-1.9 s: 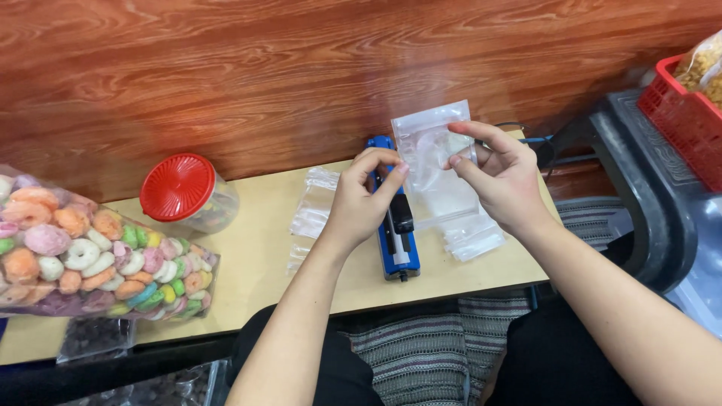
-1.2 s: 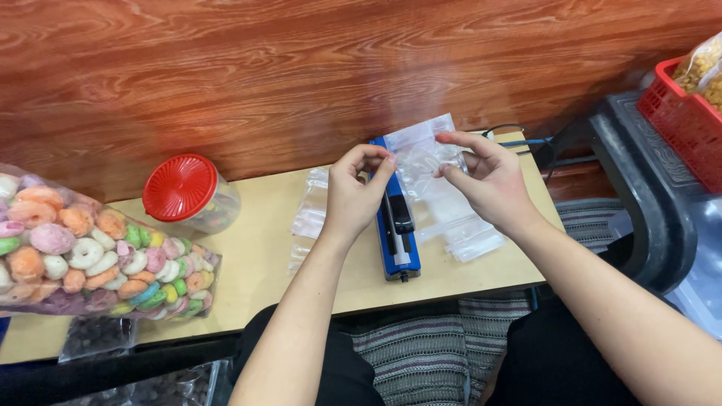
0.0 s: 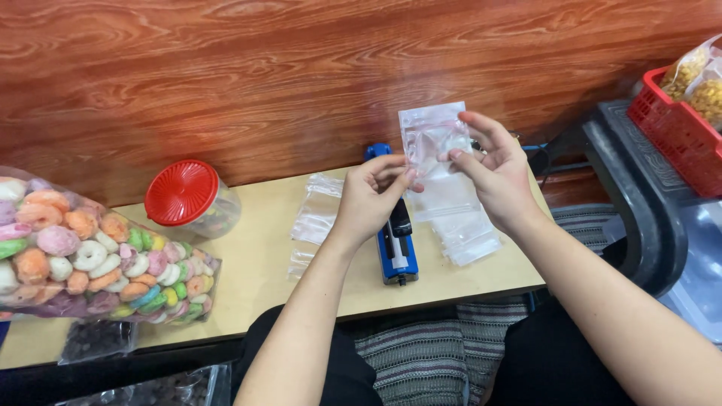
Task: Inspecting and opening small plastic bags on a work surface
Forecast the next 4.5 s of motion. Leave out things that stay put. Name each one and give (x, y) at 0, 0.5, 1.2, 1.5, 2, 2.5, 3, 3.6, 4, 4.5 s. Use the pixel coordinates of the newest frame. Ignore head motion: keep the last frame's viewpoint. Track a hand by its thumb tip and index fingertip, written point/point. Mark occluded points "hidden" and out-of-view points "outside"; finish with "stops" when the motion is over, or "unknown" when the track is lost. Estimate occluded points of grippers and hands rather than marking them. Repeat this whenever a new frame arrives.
clear plastic zip bag: (438, 160) (425, 155) (427, 145) (429, 138) (423, 139) (412, 142) (412, 147) (418, 144) (437, 138) (414, 156)
left hand: (418, 174)/(414, 157) (408, 165)/(408, 151) (408, 173)/(396, 159) (412, 178)/(398, 164) (423, 185)/(410, 172) (409, 187)/(396, 169) (412, 191)/(399, 170) (413, 188)/(408, 165) (392, 159)/(385, 152) (372, 140)/(397, 152)
right hand: (455, 152)/(465, 113) (456, 147)/(448, 146) (462, 142)/(458, 144) (445, 164)/(443, 160) (448, 153)/(444, 162) (470, 137)/(480, 110) (461, 144)/(468, 122) (449, 147)/(454, 142) (444, 158)/(446, 157) (440, 159)/(432, 139)

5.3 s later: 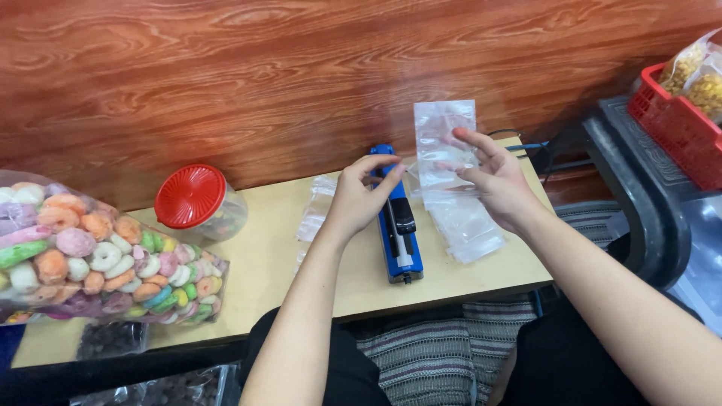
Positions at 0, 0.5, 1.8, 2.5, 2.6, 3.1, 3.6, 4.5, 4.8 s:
clear plastic zip bag: (447, 153) (427, 215) (424, 223) stops
left hand: (405, 168)/(401, 159) (407, 223)/(400, 187) (409, 239)/(401, 199) (401, 253)/(402, 207) (400, 253)/(402, 207) (400, 255)/(402, 210) stops
right hand: (455, 173)/(455, 129) (439, 239)/(428, 192) (434, 238)/(422, 197) (432, 239)/(422, 198) (433, 238)/(423, 198) (432, 238)/(422, 198) (430, 233)/(421, 199) (420, 205)/(411, 192) (419, 207)/(410, 195)

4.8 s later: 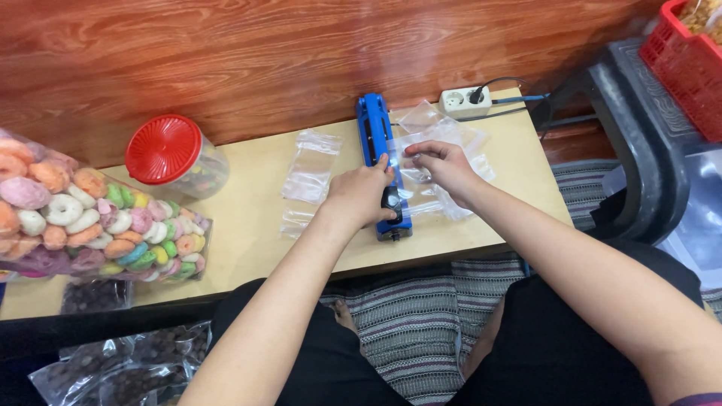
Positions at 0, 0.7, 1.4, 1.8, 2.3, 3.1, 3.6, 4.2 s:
clear plastic zip bag: (415, 176) (422, 166) (440, 110) (431, 111) (429, 118) (429, 119) (443, 114) (453, 101)
left hand: (390, 218)/(391, 170) (405, 186)/(394, 146) (399, 114)/(386, 94) (401, 114)/(386, 85) (384, 100)/(381, 94) (404, 113)/(399, 96) (423, 150)/(417, 134) (417, 165)/(415, 155)
right hand: (412, 162)/(402, 149) (414, 164)/(405, 149) (456, 100)/(444, 82) (446, 101)/(438, 84) (443, 107)/(432, 94) (444, 105)/(434, 92) (457, 96)/(453, 78) (469, 88)/(468, 71)

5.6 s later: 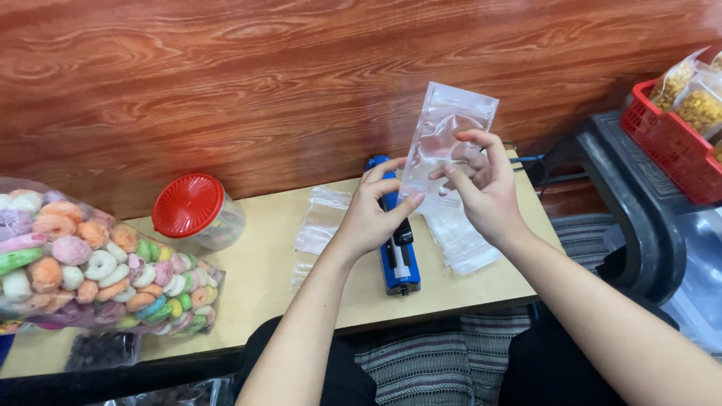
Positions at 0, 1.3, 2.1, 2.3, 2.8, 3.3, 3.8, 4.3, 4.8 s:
clear plastic zip bag: (448, 148) (419, 153) (413, 194) (412, 199) (415, 203) (416, 202) (416, 201) (418, 194) (425, 177)
left hand: (420, 199)/(413, 198) (387, 171)/(386, 168) (389, 173)/(388, 167) (385, 167)/(380, 157) (382, 163)/(381, 160) (383, 162)/(380, 151) (384, 163)/(356, 130) (388, 165)/(359, 135) (402, 180)/(393, 168)
right hand: (450, 166)/(460, 132) (425, 190)/(427, 161) (425, 194)/(420, 197) (423, 197)/(418, 204) (426, 202)/(420, 208) (427, 200)/(422, 208) (423, 197)/(420, 208) (431, 188)/(424, 196) (440, 177)/(430, 178)

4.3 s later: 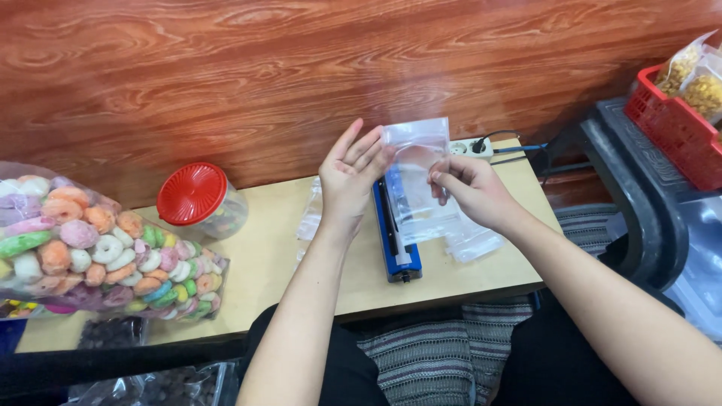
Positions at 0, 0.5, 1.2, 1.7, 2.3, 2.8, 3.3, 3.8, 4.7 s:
clear plastic zip bag: (420, 179) (426, 162) (441, 149) (443, 151) (438, 168) (421, 173) (425, 174) (437, 179) (433, 202)
left hand: (390, 151)/(361, 120) (404, 166)/(395, 154) (414, 189)/(407, 162) (425, 187)/(423, 187) (426, 189)/(405, 157) (425, 210)/(402, 140) (401, 166)/(394, 134) (397, 167)/(387, 127) (408, 204)/(406, 186)
right hand: (432, 174)/(425, 182) (442, 162)/(432, 164) (458, 144)/(447, 155) (467, 135)/(457, 164) (460, 150)/(449, 129) (438, 170)/(434, 137) (434, 179)/(428, 145) (450, 181)/(443, 140) (443, 204)/(439, 165)

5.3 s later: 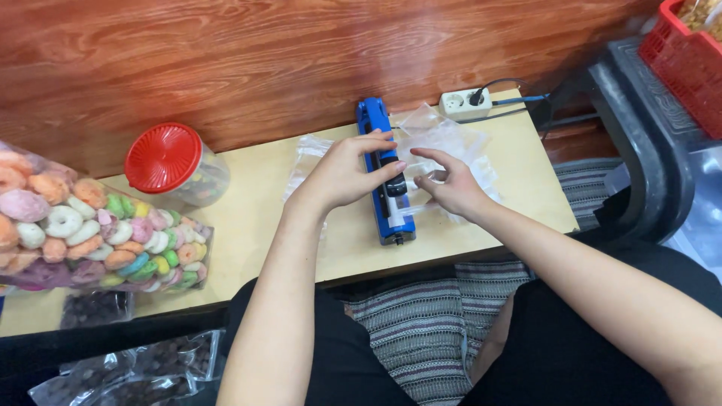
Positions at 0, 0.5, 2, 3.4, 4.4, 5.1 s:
left hand: (398, 168)/(397, 147) (399, 168)/(397, 148) (391, 158)/(396, 140) (405, 210)/(399, 164) (405, 219)/(400, 171) (398, 220)/(397, 179)
right hand: (415, 179)/(412, 150) (417, 180)/(414, 152) (423, 173)/(415, 155) (421, 174)/(414, 158) (421, 175)/(415, 159) (424, 166)/(419, 148)

